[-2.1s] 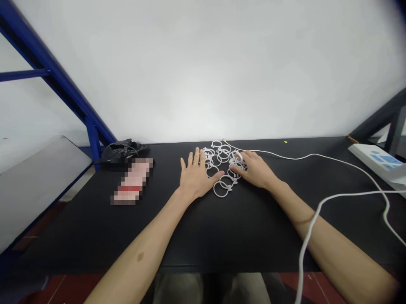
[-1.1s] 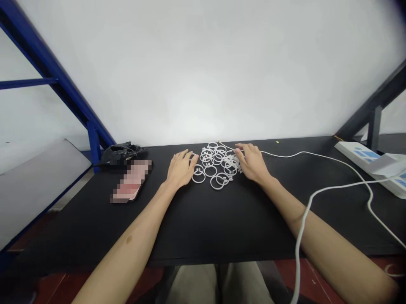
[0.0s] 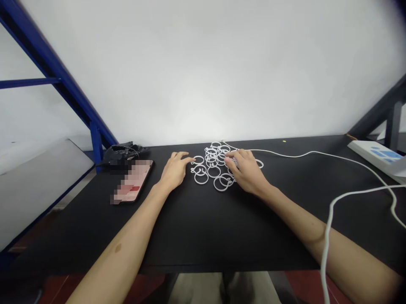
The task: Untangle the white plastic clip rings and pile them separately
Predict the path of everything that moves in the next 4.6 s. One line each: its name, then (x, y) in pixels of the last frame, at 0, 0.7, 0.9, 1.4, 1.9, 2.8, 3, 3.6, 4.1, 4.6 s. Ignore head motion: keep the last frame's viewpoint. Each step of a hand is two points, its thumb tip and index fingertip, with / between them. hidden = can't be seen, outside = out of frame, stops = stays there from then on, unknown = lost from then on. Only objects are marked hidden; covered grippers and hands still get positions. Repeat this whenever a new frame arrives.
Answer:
white plastic clip ring: (198, 160) (202, 163) (206, 170) (210, 165) (210, 169) (209, 166) (205, 164) (172, 157) (168, 156) (168, 156)
left hand: (185, 164)/(195, 161) (205, 164)/(205, 164) (215, 169)/(213, 171) (212, 172)/(213, 155) (212, 174)/(216, 162) (211, 171)/(211, 160) (202, 166)/(206, 159) (182, 156)/(174, 149) (194, 172)/(204, 168) (200, 171)/(198, 172)
right hand: (225, 159)/(224, 158) (215, 174)/(212, 160) (213, 176)/(210, 168) (219, 171)/(215, 166) (217, 172)/(214, 169) (217, 170)/(214, 162) (219, 168)/(217, 168) (228, 169)/(224, 169) (220, 173)/(219, 170) (218, 176)/(217, 174)

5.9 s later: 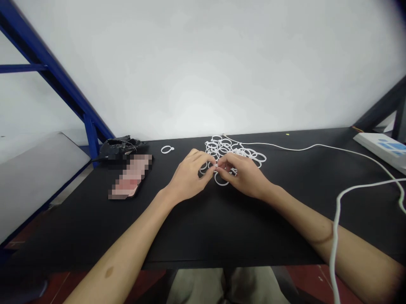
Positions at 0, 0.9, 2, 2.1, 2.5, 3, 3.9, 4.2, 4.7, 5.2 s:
white plastic clip ring: (208, 168) (211, 167) (168, 151) (168, 151) (164, 154) stops
white plastic clip ring: (200, 164) (200, 164) (200, 164) (200, 164) (200, 164) (208, 160) (213, 168) (215, 173) (215, 177) (215, 179)
left hand: (214, 167)/(217, 166) (216, 168)/(217, 169) (172, 148)/(174, 148) (172, 148)/(175, 147) (194, 166)/(197, 163) (203, 161)/(207, 158) (216, 171)/(210, 169) stops
right hand: (218, 170)/(219, 169) (220, 172)/(222, 174) (228, 168)/(223, 166) (228, 169)/(222, 166) (225, 167)/(222, 167) (220, 168)/(215, 159) (217, 172)/(216, 171) (216, 172)/(219, 173) (216, 174)/(219, 176) (215, 173)/(219, 178)

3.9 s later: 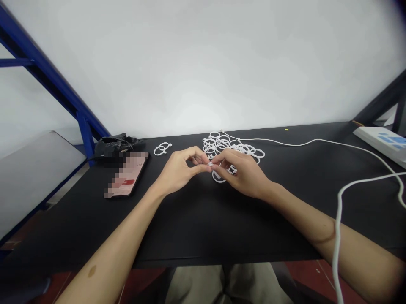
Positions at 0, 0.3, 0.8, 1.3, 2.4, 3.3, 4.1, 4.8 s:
white plastic clip ring: (210, 165) (212, 169) (212, 174) (211, 175) (172, 148) stops
left hand: (213, 168)/(208, 165) (213, 168)/(210, 166) (212, 167)/(210, 167) (211, 167)/(209, 166) (173, 147)/(174, 148) (212, 160)/(211, 162) (218, 171)/(217, 155) (220, 176)/(217, 160)
right hand: (214, 169)/(214, 167) (214, 169)/(216, 169) (213, 170)/(217, 173) (212, 170)/(217, 174) (212, 177)/(212, 172) (211, 169)/(209, 158) (218, 158)/(218, 158) (218, 159)/(218, 165)

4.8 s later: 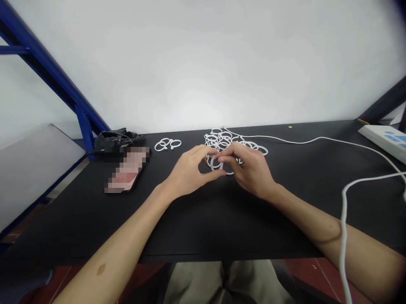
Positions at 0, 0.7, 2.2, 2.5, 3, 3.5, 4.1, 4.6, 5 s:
white plastic clip ring: (215, 162) (181, 149) (175, 150) stops
white plastic clip ring: hidden hidden (211, 164) (213, 162) (214, 166) (193, 149) (176, 157) stops
white plastic clip ring: hidden hidden hidden hidden hidden (230, 168) (221, 173) (211, 165) (215, 163)
left hand: (224, 173)/(220, 156) (183, 151)/(182, 142) (221, 161)/(215, 153) (223, 166)/(223, 153) (233, 173)/(219, 162) (199, 150)/(198, 139) (229, 183)/(223, 169) (223, 169)/(212, 163) (226, 169)/(219, 159)
right hand: (222, 155)/(222, 162) (215, 174)/(215, 171) (218, 162)/(216, 161) (222, 156)/(221, 157) (219, 155)/(222, 162) (227, 149)/(231, 151) (218, 171)/(225, 174) (221, 154)/(222, 165) (218, 156)/(219, 160)

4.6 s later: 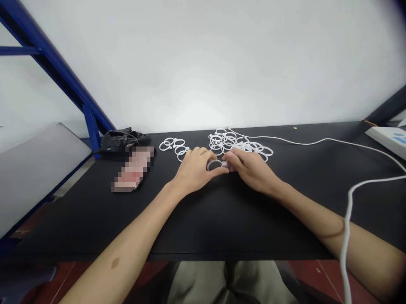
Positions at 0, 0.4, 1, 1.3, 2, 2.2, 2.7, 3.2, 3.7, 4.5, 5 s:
white plastic clip ring: (216, 165) (220, 163) (223, 166) (203, 152) hidden hidden hidden hidden hidden hidden hidden
white plastic clip ring: hidden hidden hidden hidden hidden hidden (237, 155) (220, 157) (223, 161) (188, 151) (185, 146)
left hand: (228, 169)/(216, 163) (231, 169)/(224, 160) (234, 174)/(226, 165) (210, 156)/(206, 145) (213, 161)/(214, 155) (214, 161)/(215, 157) (216, 162)/(217, 157) (224, 166)/(221, 151) (226, 171)/(228, 152) (188, 151)/(188, 138) (184, 147)/(182, 136)
right hand: (227, 155)/(227, 165) (224, 156)/(225, 160) (225, 157)/(227, 165) (239, 142)/(237, 142) (237, 153)/(237, 151) (236, 153)/(236, 152) (233, 151)/(233, 150) (223, 163)/(219, 147) (227, 153)/(228, 157) (231, 155)/(236, 150) (232, 160)/(233, 156)

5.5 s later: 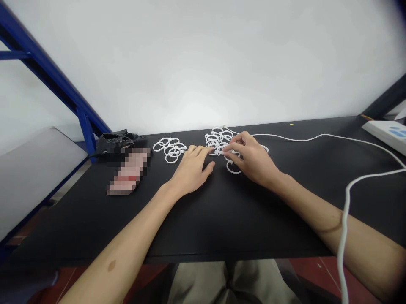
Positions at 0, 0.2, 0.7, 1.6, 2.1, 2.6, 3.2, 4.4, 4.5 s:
white plastic clip ring: (225, 153) (222, 153) (219, 154) (219, 157) (221, 164) (181, 148) hidden hidden hidden
white plastic clip ring: hidden hidden hidden hidden hidden (229, 161) (214, 165) (183, 148) (184, 147)
left hand: (213, 162)/(215, 151) (213, 160)/(217, 147) (211, 157)/(212, 160) (224, 162)/(222, 165) (235, 168)/(229, 158) (184, 144)/(185, 143) (217, 170)/(225, 149) (186, 153)/(189, 138) (188, 153)/(192, 138)
right hand: (226, 153)/(224, 152) (224, 154)/(220, 153) (230, 150)/(225, 148) (221, 159)/(220, 151) (225, 155)/(228, 160) (225, 165)/(224, 160) (225, 161)/(212, 162) (232, 161)/(236, 154) (232, 160)/(235, 156)

